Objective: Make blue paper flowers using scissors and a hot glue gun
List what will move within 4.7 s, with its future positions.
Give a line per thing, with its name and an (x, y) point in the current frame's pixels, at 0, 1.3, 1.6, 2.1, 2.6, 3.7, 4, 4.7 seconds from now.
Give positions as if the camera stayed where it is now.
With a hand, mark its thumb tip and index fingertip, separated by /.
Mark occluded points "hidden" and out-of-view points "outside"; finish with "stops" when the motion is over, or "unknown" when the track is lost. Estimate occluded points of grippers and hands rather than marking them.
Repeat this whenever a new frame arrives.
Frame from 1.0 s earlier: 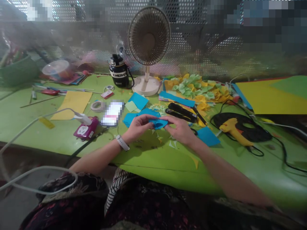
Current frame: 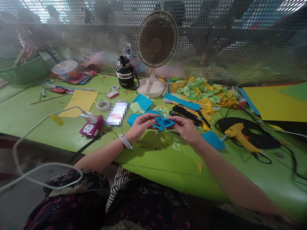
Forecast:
left hand: (156, 119)/(160, 117) (156, 127)/(161, 125) (158, 128)/(157, 131) (157, 130)/(160, 127) (158, 137)/(161, 118) (154, 127)/(161, 120) (154, 126)/(161, 120) (155, 127)/(161, 123)
right hand: (167, 123)/(164, 120) (169, 125)/(162, 124) (167, 127)/(161, 124) (164, 129)/(157, 126) (156, 141)/(158, 120) (163, 128)/(162, 122) (164, 128)/(162, 125) (164, 126)/(165, 121)

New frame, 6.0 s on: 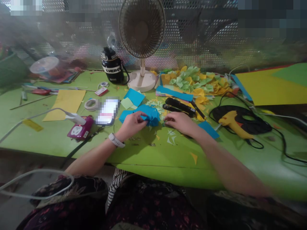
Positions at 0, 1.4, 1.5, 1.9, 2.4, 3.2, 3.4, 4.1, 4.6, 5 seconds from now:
yellow hot glue gun: (231, 120) (231, 120) (231, 120) (231, 120) (231, 120) (231, 118) (231, 117) hidden (161, 112) (171, 107)
left hand: (147, 122)/(147, 118) (146, 134)/(146, 131) (148, 133)/(145, 130) (146, 125)/(146, 126) (145, 120)/(144, 121) (147, 123)/(146, 124) (146, 121)/(146, 122) (150, 119)/(149, 122) (153, 125)/(151, 127) (156, 125)/(153, 123)
right hand: (165, 123)/(163, 123) (181, 115)/(182, 115) (190, 109)/(191, 109) (215, 108)/(216, 109) (235, 122)/(242, 121) unknown

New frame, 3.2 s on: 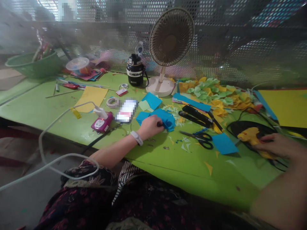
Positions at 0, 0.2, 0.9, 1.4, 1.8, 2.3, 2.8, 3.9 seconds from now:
folded blue paper flower: (168, 124) (168, 123) (171, 126) (172, 129) (176, 127) (178, 125) (178, 124) (168, 112)
yellow hot glue gun: (257, 134) (255, 134) hidden (192, 117) (202, 114) (215, 113) (218, 114) (190, 128)
left hand: (162, 127)/(160, 128) (162, 125)/(161, 126) (168, 123)/(166, 126) (171, 130)/(168, 131) (174, 130)/(170, 128) (176, 129)/(171, 126) (176, 129)/(170, 126) (167, 118)/(162, 118)

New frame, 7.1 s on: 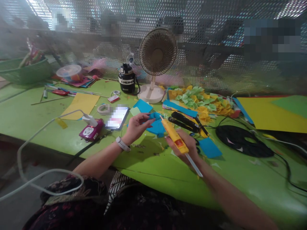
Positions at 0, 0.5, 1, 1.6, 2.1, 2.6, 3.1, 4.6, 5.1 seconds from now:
folded blue paper flower: (155, 117) (158, 119) (157, 120) (157, 121) (160, 125) (162, 127) stops
yellow hot glue gun: (175, 135) (222, 130) (233, 142) (231, 140) stops
left hand: (155, 121)/(150, 122) (156, 123)/(152, 122) (155, 123)/(151, 122) (155, 125)/(152, 124) (158, 129)/(156, 129) (158, 132)/(159, 132) stops
right hand: (167, 138)/(171, 139) (218, 136)/(225, 133) (235, 140)/(238, 142) (171, 147)/(170, 148) (168, 130)/(169, 132) (167, 130)/(167, 133) (167, 130)/(167, 133) (168, 131)/(167, 133) (164, 133)/(166, 132)

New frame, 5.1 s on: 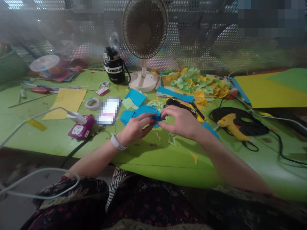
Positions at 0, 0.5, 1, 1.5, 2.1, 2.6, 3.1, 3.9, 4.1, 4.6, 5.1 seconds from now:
folded blue paper flower: (157, 118) (156, 117) (156, 116) (153, 115) (154, 116) (155, 117) (156, 116) (156, 111) (156, 114) (156, 113) (177, 89)
left hand: (154, 125)/(155, 123) (154, 124)/(155, 123) (155, 123)/(155, 122) (155, 121)/(153, 122) (155, 122)/(154, 123) (155, 123)/(155, 123) (154, 123)/(154, 122) (147, 113)/(148, 107) (152, 116)/(150, 118) (150, 115)/(149, 117) (139, 104)/(139, 105)
right hand: (159, 122)/(162, 121) (162, 118)/(164, 117) (161, 120)/(158, 110) (161, 116)/(158, 115) (161, 116)/(158, 116) (162, 117)/(157, 110) (161, 116)/(157, 111) (166, 112)/(162, 112) (162, 114)/(158, 115) (162, 115)/(162, 117) (182, 93)/(182, 95)

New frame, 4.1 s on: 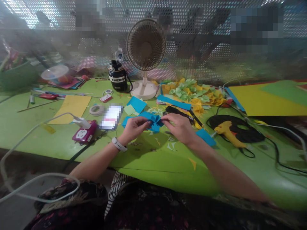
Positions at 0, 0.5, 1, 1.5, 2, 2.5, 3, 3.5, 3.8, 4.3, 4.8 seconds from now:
folded blue paper flower: (155, 120) (156, 119) (175, 98) (172, 93) (170, 97) stops
blue paper cutout: hidden hidden (150, 121) (150, 121) (150, 121) (148, 121) (154, 120) (154, 129) stops
left hand: (152, 122)/(150, 124) (151, 121)/(149, 122) (141, 110)/(140, 111) (140, 110)/(140, 111) (126, 99)/(128, 100) (133, 102)/(135, 103) (148, 112)/(151, 120) (156, 123)/(158, 125) (158, 136)/(162, 126) (159, 133)/(162, 127) (159, 133)/(162, 128)
right hand: (162, 120)/(158, 121) (161, 121)/(161, 123) (180, 101)/(180, 103) (177, 97)/(177, 98) (150, 103)/(150, 101) (149, 129)/(152, 121) (163, 117)/(160, 117) (159, 132)/(158, 133) (159, 131)/(162, 131) stops

